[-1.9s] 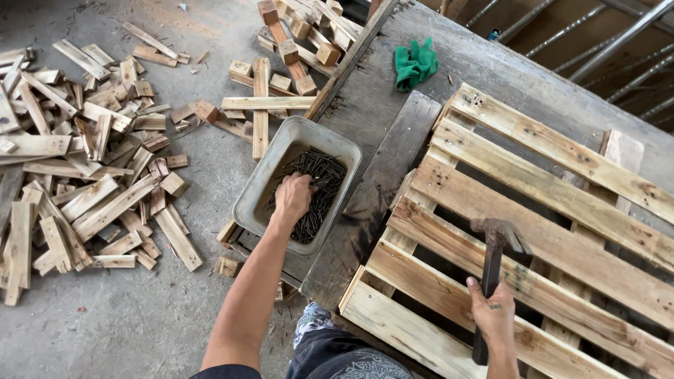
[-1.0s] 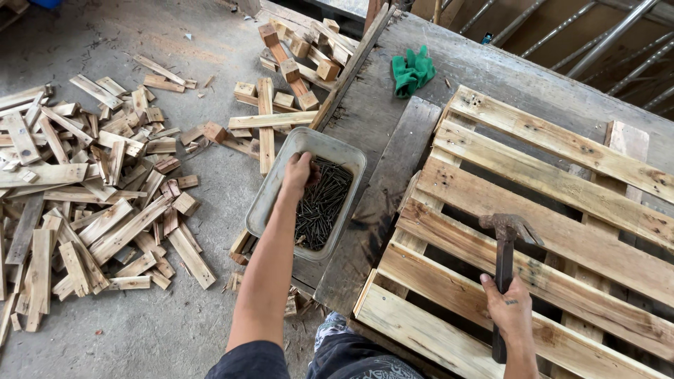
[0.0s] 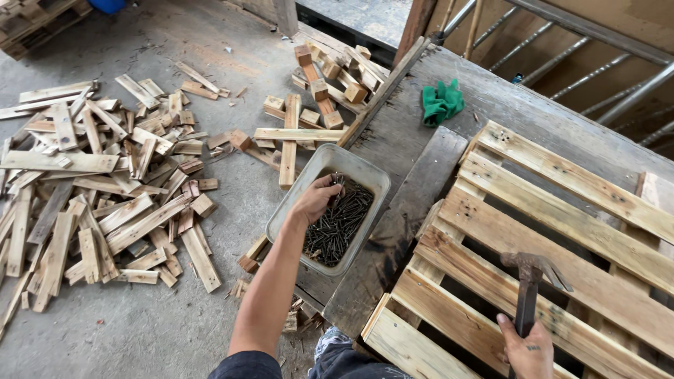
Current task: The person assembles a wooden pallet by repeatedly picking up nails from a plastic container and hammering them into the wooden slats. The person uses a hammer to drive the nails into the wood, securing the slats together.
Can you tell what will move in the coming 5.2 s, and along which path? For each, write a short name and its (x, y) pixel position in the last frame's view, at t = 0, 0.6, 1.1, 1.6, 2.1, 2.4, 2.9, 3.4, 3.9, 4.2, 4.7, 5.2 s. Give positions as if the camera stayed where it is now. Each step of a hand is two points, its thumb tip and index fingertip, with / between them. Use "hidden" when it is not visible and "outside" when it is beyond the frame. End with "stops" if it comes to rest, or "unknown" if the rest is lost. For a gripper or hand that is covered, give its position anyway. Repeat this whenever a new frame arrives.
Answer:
rusty claw hammer with black handle: (526, 306) (526, 308) (486, 308) (484, 315) stops
handful of dark nails: (334, 187) (329, 197) (330, 207) (382, 250) (394, 266) (395, 265) (398, 269) (407, 286) (409, 283) (412, 288) (415, 292) (418, 295)
left hand: (350, 178)/(354, 175) (322, 173)/(334, 179) (318, 188)/(329, 185) (372, 232)/(378, 225) (379, 242)/(404, 238) (376, 238)/(402, 238) (364, 236)/(400, 243) (373, 248)/(421, 258) (378, 247)/(428, 256) (379, 248)/(431, 259) (383, 252)/(428, 267) (405, 274)/(429, 270)
right hand: (499, 314)/(512, 329) (501, 318)/(512, 329) (487, 332)/(506, 320) (412, 281)/(414, 271) (417, 275)/(419, 266) (411, 275)/(414, 266) (410, 294)/(413, 288) (415, 269)/(418, 249) (412, 289)/(418, 260) (415, 294)/(403, 269) (413, 299)/(408, 278) (416, 304)/(408, 279)

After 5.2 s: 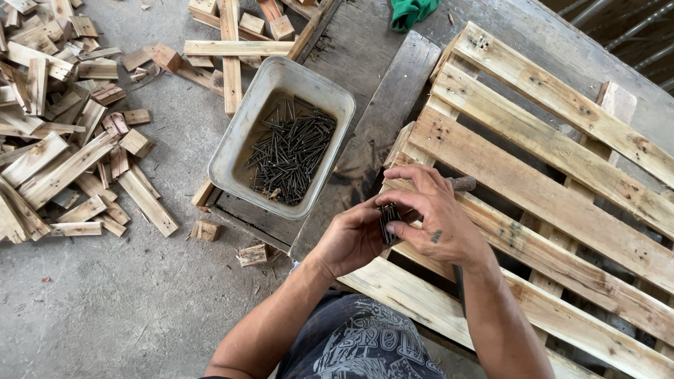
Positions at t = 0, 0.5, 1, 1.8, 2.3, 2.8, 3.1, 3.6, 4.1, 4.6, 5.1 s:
handful of dark nails: (389, 222) (388, 220) (388, 224) (387, 219) (386, 216) (389, 218) (388, 219) (381, 219) (372, 215) (338, 192) (332, 246)
left hand: (374, 203)/(400, 196) (353, 180)/(406, 197) (355, 181)/(405, 189) (372, 196)/(395, 189) (374, 199)/(389, 193) (382, 200)/(397, 195) (368, 195)/(397, 201) (356, 187)/(398, 195) (346, 186)/(392, 191) (318, 173)/(347, 175) (320, 226)/(328, 230)
right hand: (387, 232)/(378, 208) (382, 237)/(375, 207) (387, 222)/(391, 219) (387, 252)/(394, 234) (385, 238)/(385, 235) (386, 228)/(394, 229) (411, 218)/(414, 218) (379, 242)/(375, 219) (377, 244)/(373, 211) (335, 211)/(326, 199) (340, 251)/(334, 250)

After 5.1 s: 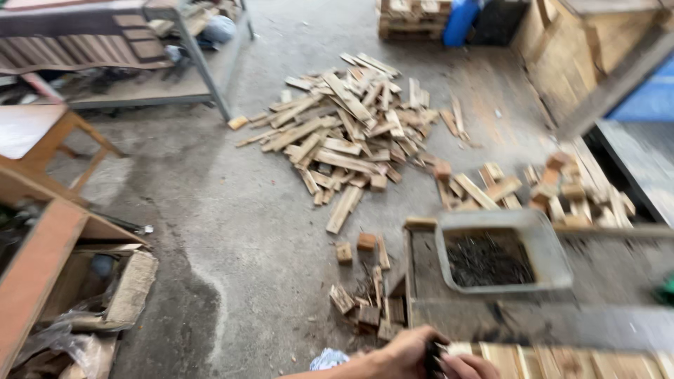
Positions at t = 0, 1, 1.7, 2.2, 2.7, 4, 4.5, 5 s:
handful of dark nails: (434, 358) (362, 292) (394, 272) (477, 250) (484, 250) (468, 251) (476, 259) (461, 259)
handful of dark nails: hidden hidden (513, 275) (503, 264) (502, 269) (502, 278) (500, 281) (496, 277)
left hand: (444, 336)/(447, 345) (369, 275)/(374, 282) (401, 258)/(406, 265) (500, 252)/(507, 254) (501, 257)/(502, 257) (487, 239)/(490, 245) (497, 263)/(502, 263) (480, 269)/(487, 267)
right hand: (442, 364)/(444, 353) (498, 298)/(495, 269) (490, 272)/(495, 265) (494, 261)/(496, 255) (487, 263)/(487, 254) (512, 269)/(508, 259) (522, 270)/(516, 261) (514, 262)/(509, 254)

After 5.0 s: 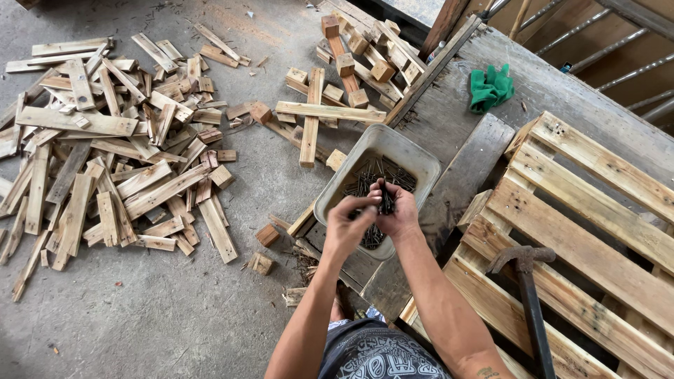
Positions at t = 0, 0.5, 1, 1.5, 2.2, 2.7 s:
handful of dark nails: (354, 215) (338, 230) (341, 223) (334, 246) (355, 220) (344, 209)
handful of dark nails: (385, 199) (390, 186) (384, 179) (390, 192) (387, 207) (376, 215)
left hand: (373, 209)/(375, 201) (339, 213)/(341, 210) (342, 205)/(344, 203) (331, 223)/(339, 223) (371, 213)/(360, 203) (362, 208)/(357, 203)
right hand: (385, 175)/(378, 173) (399, 160)/(384, 163) (397, 152)/(377, 155) (398, 172)/(381, 169) (411, 186)/(371, 178) (399, 192)/(363, 183)

